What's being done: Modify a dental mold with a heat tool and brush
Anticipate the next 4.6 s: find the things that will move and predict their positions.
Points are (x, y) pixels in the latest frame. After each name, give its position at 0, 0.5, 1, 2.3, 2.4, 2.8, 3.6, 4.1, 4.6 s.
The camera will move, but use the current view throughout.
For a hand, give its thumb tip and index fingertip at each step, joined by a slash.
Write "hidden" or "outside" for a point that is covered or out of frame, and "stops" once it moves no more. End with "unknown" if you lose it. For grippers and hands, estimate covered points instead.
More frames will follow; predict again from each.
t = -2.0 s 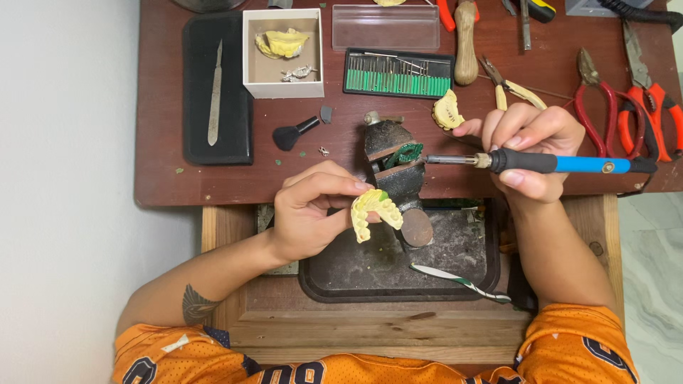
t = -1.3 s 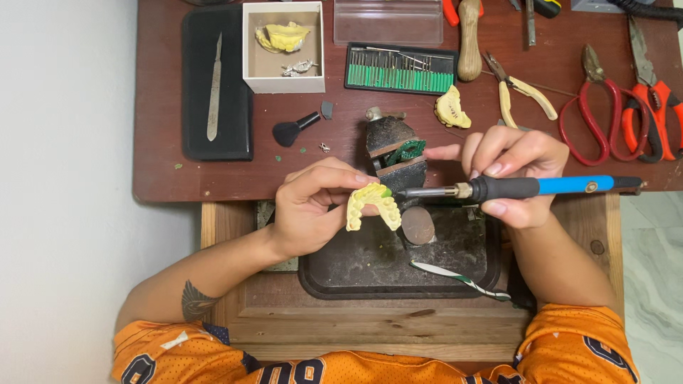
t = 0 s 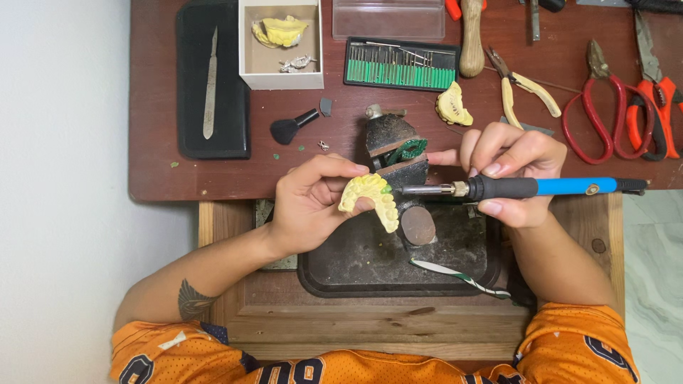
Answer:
blue and black soldering iron: (519, 188) (518, 188) (521, 187) (520, 186) (521, 186) (520, 186) (520, 185) (546, 135) (553, 146)
left hand: (368, 209)/(362, 174) (368, 207)/(361, 172) (367, 206)/(362, 173) (366, 206)/(361, 173) (367, 206)/(362, 173) (367, 206)/(361, 174) (366, 205)/(360, 173) (364, 197)/(366, 169) (362, 194)/(360, 166)
right hand: (486, 203)/(500, 176) (488, 203)/(499, 176) (487, 202)/(500, 175) (487, 201)/(501, 173) (491, 202)/(501, 175) (487, 201)/(500, 174) (489, 199)/(502, 171) (517, 155)/(540, 114) (523, 158)/(538, 124)

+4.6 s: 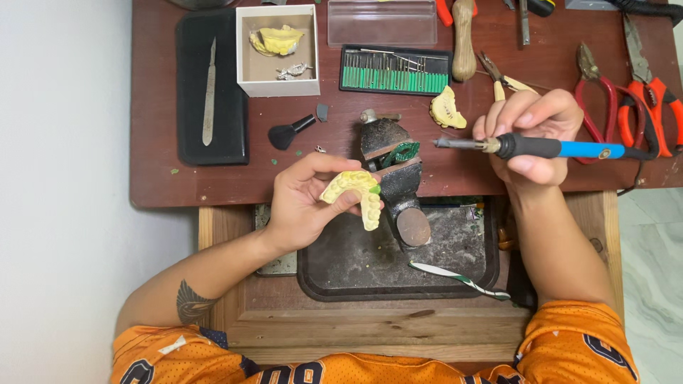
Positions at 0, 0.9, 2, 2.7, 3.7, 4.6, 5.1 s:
yellow dental mold with green wax: (360, 186) (367, 198) (366, 194) (364, 191) stops
blue and black soldering iron: (543, 147) (532, 156) (534, 155) (506, 185) stops
left hand: (357, 197)/(355, 170) (366, 215)/(359, 180) (365, 212)/(358, 177) (362, 203)/(361, 173) stops
right hand: (514, 160)/(528, 126) (502, 171)/(512, 145) (505, 169)/(511, 145) (480, 202)/(486, 176) stops

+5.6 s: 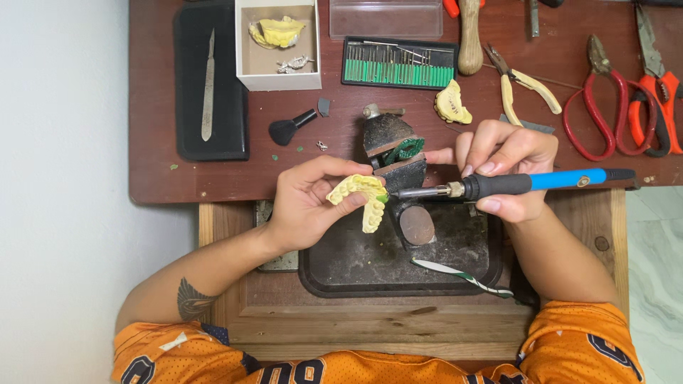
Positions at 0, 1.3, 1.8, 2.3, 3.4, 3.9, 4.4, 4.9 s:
yellow dental mold with green wax: (364, 188) (367, 193) (370, 199) (371, 198) (371, 208) stops
blue and black soldering iron: (513, 183) (540, 151) (537, 152) (540, 152) (510, 190) (505, 192) stops
left hand: (364, 199)/(364, 171) (368, 213)/(355, 174) (369, 217)/(356, 182) (369, 215)/(355, 182) (370, 213)/(357, 196) stops
right hand: (484, 202)/(491, 176) (513, 164)/(520, 138) (511, 165)/(518, 139) (510, 165)/(520, 139) (478, 204)/(490, 179) (472, 207)/(481, 181) stops

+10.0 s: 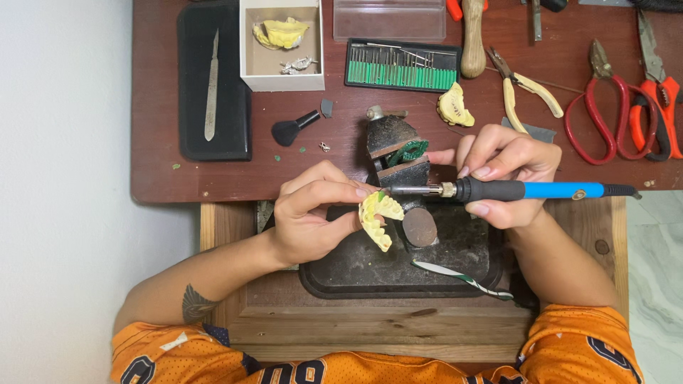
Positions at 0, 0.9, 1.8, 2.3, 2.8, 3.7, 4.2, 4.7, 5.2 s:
yellow dental mold with green wax: (374, 209) (370, 210) (370, 209) (370, 206) (375, 201) (377, 205) (376, 201) (374, 195) (374, 193)
blue and black soldering iron: (507, 191) (510, 188) (509, 188) (542, 162) (547, 154) (543, 154) (544, 154) (530, 181) (519, 186)
left hand: (376, 215)/(363, 194) (378, 215)/(365, 196) (378, 214)/(365, 195) (375, 213)/(363, 190) (375, 216)/(364, 183) (374, 217)/(363, 188) (374, 216)/(364, 184) (369, 210)/(367, 177) (369, 209)/(366, 172)
right hand: (473, 204)/(484, 178) (478, 204)/(487, 180) (477, 203)/(485, 179) (518, 175)/(525, 149) (518, 167)/(525, 140) (513, 166)/(520, 141) (515, 167)/(522, 141) (503, 196)/(509, 169) (489, 202)/(499, 175)

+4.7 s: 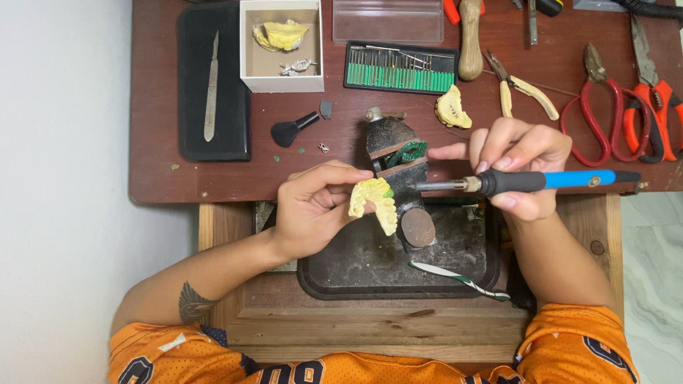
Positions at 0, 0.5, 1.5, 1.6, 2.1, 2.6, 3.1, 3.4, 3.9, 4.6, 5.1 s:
blue and black soldering iron: (528, 181) (517, 187) (517, 185) (515, 186) (516, 184) (517, 183) (537, 162) (542, 157) (539, 157) (540, 158) (513, 195)
right hand: (501, 197)/(508, 170) (488, 203)/(497, 176) (490, 200)/(497, 174) (488, 200)/(497, 174) (488, 199)/(498, 173) (488, 199)/(495, 173) (512, 174)/(517, 152) (515, 169)/(522, 144) (513, 168)/(520, 143) (513, 168)/(520, 143) (482, 212)/(489, 186)

